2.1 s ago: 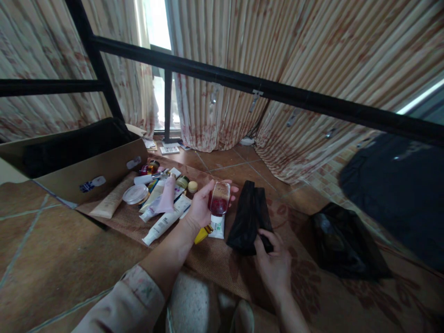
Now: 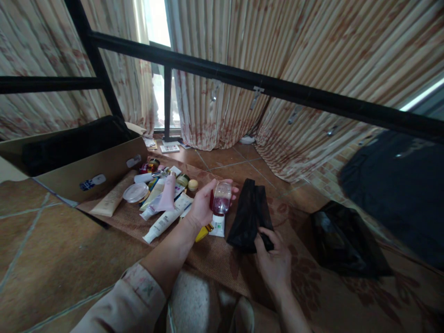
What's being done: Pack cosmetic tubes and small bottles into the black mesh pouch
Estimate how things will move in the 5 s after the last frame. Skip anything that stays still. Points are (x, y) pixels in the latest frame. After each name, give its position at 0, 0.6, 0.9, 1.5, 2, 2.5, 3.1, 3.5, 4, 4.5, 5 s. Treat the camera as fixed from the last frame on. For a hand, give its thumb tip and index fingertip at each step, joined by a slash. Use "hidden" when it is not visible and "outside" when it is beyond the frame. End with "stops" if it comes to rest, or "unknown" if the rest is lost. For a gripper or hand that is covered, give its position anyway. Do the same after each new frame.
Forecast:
small clear bottle of red liquid with white cap: (222, 199) (222, 198) (222, 199) (221, 199) (220, 199) (221, 199) (221, 200) (222, 202) (224, 204) (226, 206) (227, 206)
left hand: (217, 180)/(232, 181) (218, 181)/(232, 182) (219, 182)/(232, 182) (219, 183)/(231, 184) (218, 183)/(233, 186) (218, 182)/(233, 187) (218, 182)/(233, 187) (221, 183)/(235, 187) (225, 187)/(236, 190) (229, 192)/(239, 193) (230, 193)/(241, 195)

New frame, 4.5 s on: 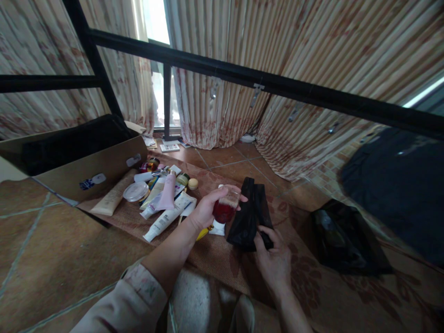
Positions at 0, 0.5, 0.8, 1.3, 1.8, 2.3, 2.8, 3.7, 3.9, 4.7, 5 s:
left hand: (229, 190)/(240, 192) (230, 192)/(241, 193) (231, 192)/(240, 193) (229, 190)/(239, 192) (229, 189)/(238, 192) (228, 188)/(237, 191) (226, 186)/(235, 190) (223, 181)/(236, 192) stops

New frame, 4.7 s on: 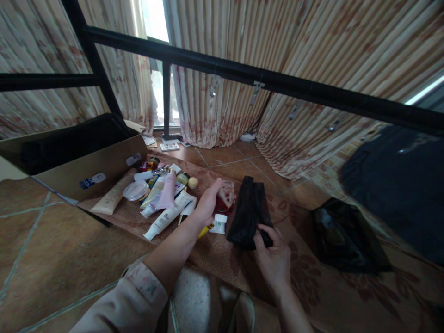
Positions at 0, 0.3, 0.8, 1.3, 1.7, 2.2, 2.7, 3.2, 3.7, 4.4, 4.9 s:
small clear bottle of red liquid with white cap: (225, 197) (225, 196) (226, 197) (227, 205) (227, 208) (227, 207) (227, 206) (226, 207) (224, 206) (224, 202) (226, 202)
left hand: (221, 179)/(232, 191) (221, 179)/(231, 190) (221, 180)/(233, 191) (221, 182)/(240, 196) (222, 186)/(237, 201) (219, 188)/(230, 198) (231, 198)/(229, 198) (232, 197)/(228, 197) (237, 196)/(229, 197) (224, 189)/(233, 195) (223, 184)/(236, 193)

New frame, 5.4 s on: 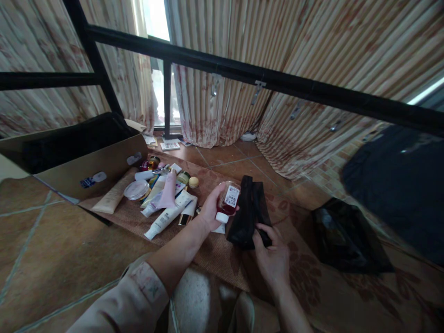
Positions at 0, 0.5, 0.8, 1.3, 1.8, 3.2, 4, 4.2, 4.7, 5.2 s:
left hand: (224, 184)/(235, 191) (227, 186)/(240, 192) (226, 187)/(239, 193) (225, 187)/(235, 191) (227, 187)/(236, 194) (234, 186)/(240, 198) (235, 188)/(239, 197) (235, 189)/(238, 197) (238, 192)/(239, 199) (236, 190)/(238, 198)

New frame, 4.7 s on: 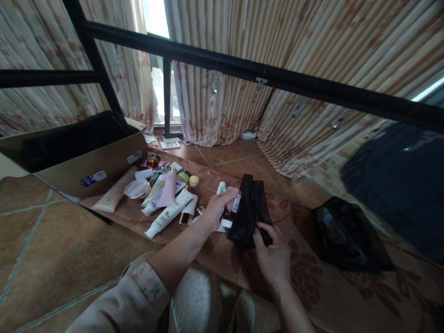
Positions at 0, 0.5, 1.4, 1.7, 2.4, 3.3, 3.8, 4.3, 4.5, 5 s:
small clear bottle of red liquid with white cap: (232, 206) (230, 207) (231, 207) (231, 207) (228, 207) (225, 205) (225, 204) (220, 202) stops
left hand: (239, 190)/(240, 197) (236, 188)/(238, 196) (231, 187)/(237, 195) (230, 187)/(239, 197) (226, 187)/(239, 197) (220, 181)/(238, 196) (220, 181)/(238, 196) (217, 193)/(220, 195) (219, 194)/(222, 195) (224, 189)/(228, 195)

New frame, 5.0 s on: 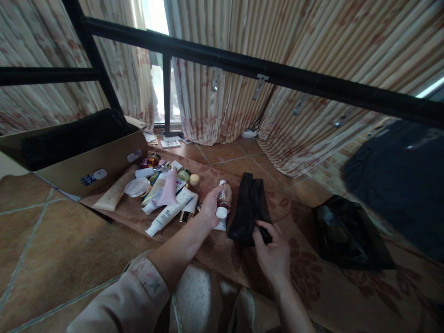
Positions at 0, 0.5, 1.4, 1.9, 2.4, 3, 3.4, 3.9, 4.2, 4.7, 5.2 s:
small clear bottle of red liquid with white cap: (223, 200) (225, 201) (226, 204) (228, 201) (229, 200) (230, 199) (231, 199) (229, 199) (231, 200) (230, 195) (231, 194)
left hand: (224, 187)/(228, 193) (225, 187)/(229, 192) (229, 194)/(229, 196) (228, 199)/(228, 191) (230, 200)/(229, 188) (233, 199)/(231, 187) (233, 199)/(231, 187) (235, 196)/(227, 187) (239, 201)/(233, 192) (235, 202)/(232, 193) (231, 193)/(223, 190)

